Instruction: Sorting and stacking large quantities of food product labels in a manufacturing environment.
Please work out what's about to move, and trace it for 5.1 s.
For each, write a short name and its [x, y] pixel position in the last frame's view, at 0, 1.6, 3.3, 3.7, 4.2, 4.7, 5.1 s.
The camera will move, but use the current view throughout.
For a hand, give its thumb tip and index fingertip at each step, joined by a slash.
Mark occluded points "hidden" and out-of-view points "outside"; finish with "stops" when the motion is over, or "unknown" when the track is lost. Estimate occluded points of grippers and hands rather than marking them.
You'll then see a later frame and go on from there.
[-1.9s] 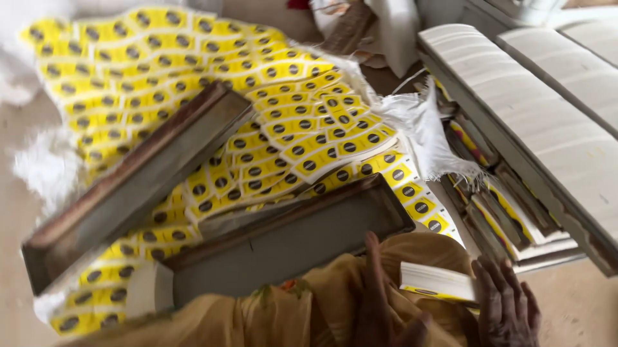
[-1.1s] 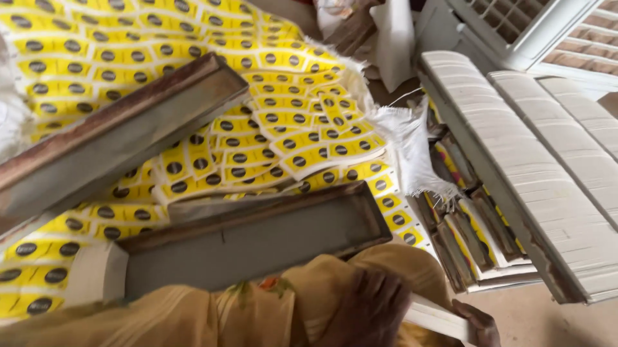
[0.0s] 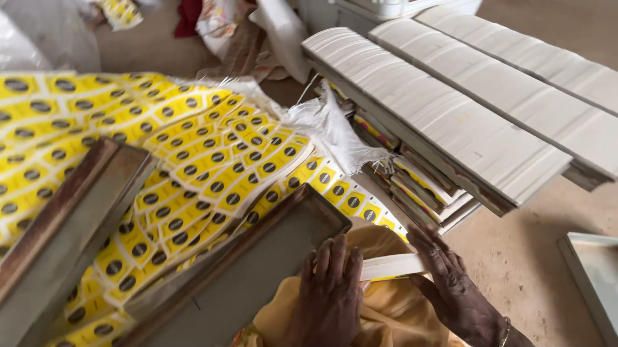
stack of yellow labels: [391, 267] [371, 259] outside hidden hidden hidden hidden
small bunch of yellow labels: hidden hidden hidden hidden [226, 145] [226, 145] [206, 146]
right hand: [415, 281]/[414, 237] [472, 312]/[465, 238] outside [265, 221]/[262, 205] [277, 156]/[273, 137] [221, 140]/[222, 118] [183, 156]/[191, 131]

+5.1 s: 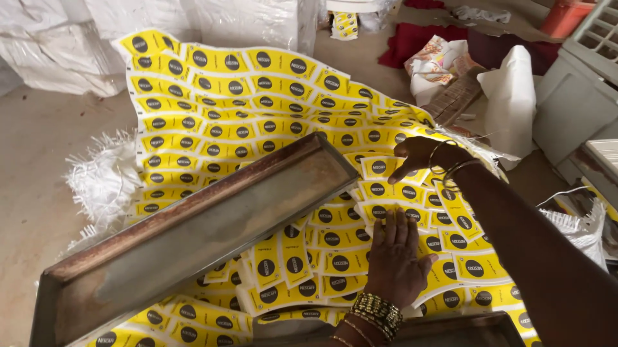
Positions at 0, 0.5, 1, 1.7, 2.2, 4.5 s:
small bunch of yellow labels: [391, 179] [417, 180] [561, 335] outside outside outside
left hand: [436, 255]/[409, 217] [434, 259]/[411, 218] outside outside outside outside
right hand: [392, 186]/[401, 164] [423, 172]/[429, 153] [617, 346]/[617, 331] outside outside [503, 235]/[500, 230]

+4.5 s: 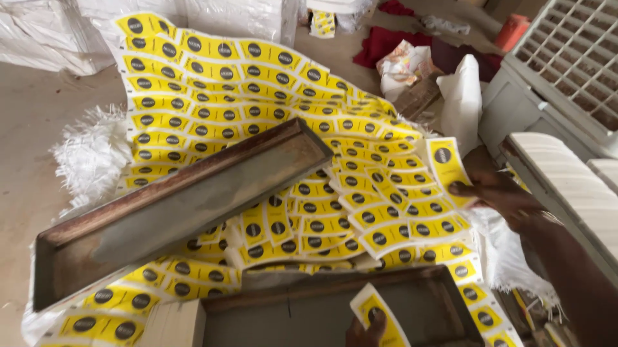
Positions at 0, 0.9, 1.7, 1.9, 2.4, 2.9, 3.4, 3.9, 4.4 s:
small bunch of yellow labels: [380, 318] [387, 312] [393, 312] [400, 315] [405, 325] [433, 340] [395, 299] [401, 293] [355, 295]
left hand: [375, 331]/[378, 322] [386, 299]/[383, 289] [401, 305]/[399, 298] [399, 303]/[398, 294] [403, 303]/[404, 292] [383, 294]/[410, 285] [402, 298]/[402, 288] [409, 301]/[401, 287] [335, 307]/[334, 289]
right hand: [451, 191]/[451, 189] [399, 195]/[415, 188] [423, 286]/[429, 281] [481, 256]/[458, 256] [478, 311]/[476, 295] [447, 305]/[409, 299] [433, 302]/[432, 295] [404, 324]/[401, 307] [377, 305]/[363, 284]

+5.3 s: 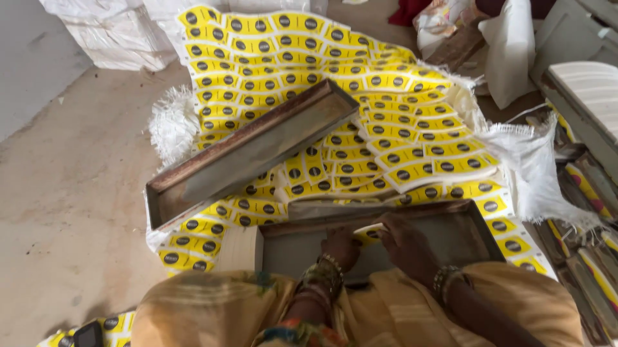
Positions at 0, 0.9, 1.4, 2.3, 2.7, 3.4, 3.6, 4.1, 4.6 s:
small bunch of yellow labels: [370, 232] [278, 238] hidden hidden hidden hidden hidden hidden hidden
thick stack of yellow labels: hidden hidden hidden [443, 160] [445, 160] [450, 157] [453, 162] [451, 158] [442, 145]
left hand: [358, 248]/[355, 239] [244, 211]/[225, 197] [263, 216]/[250, 208] [427, 184]/[425, 169] [421, 180]/[421, 168] [426, 171]/[424, 167] [424, 171]/[422, 166] [426, 170]/[425, 156] [425, 154]/[418, 137]
right hand: [380, 233]/[380, 222] [280, 250]/[291, 250] [270, 267]/[279, 252] [474, 177]/[478, 152] [472, 173]/[475, 153] [478, 164]/[476, 155] [479, 166]/[476, 149] [469, 172]/[463, 149] [467, 152]/[458, 136]

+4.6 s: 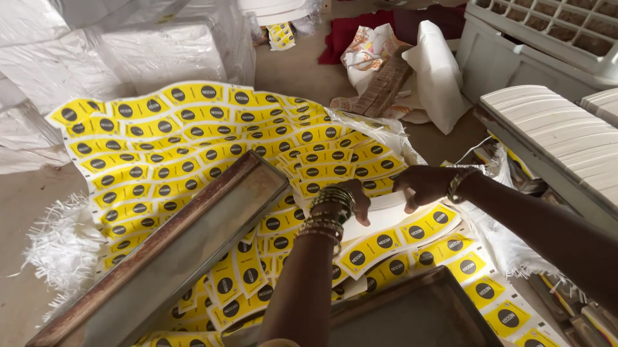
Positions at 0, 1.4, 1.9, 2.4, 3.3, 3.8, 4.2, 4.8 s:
thick stack of yellow labels: [381, 205] outside outside outside outside outside outside outside
left hand: [365, 222]/[355, 201] outside outside outside outside outside outside outside

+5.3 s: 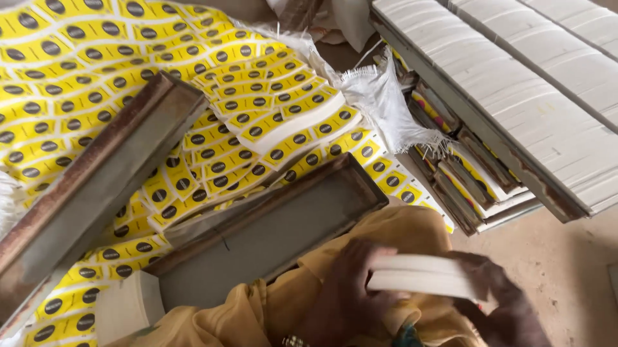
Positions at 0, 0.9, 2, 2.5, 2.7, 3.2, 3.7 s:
thick stack of yellow labels: [423, 277] [443, 245] [417, 241] [442, 253] [444, 246] [430, 245] [427, 246]
left hand: [402, 300]/[390, 253] [406, 264]/[407, 223] [420, 287]/[341, 213] [409, 268]/[411, 229] [417, 264]/[406, 216] [406, 262]/[404, 214] [397, 268]/[393, 233]
right hand: [445, 301]/[450, 255] [448, 274]/[521, 207] [437, 268]/[455, 214] [462, 271]/[474, 230] [465, 266]/[480, 219] [436, 270]/[456, 207] [466, 265]/[484, 214]

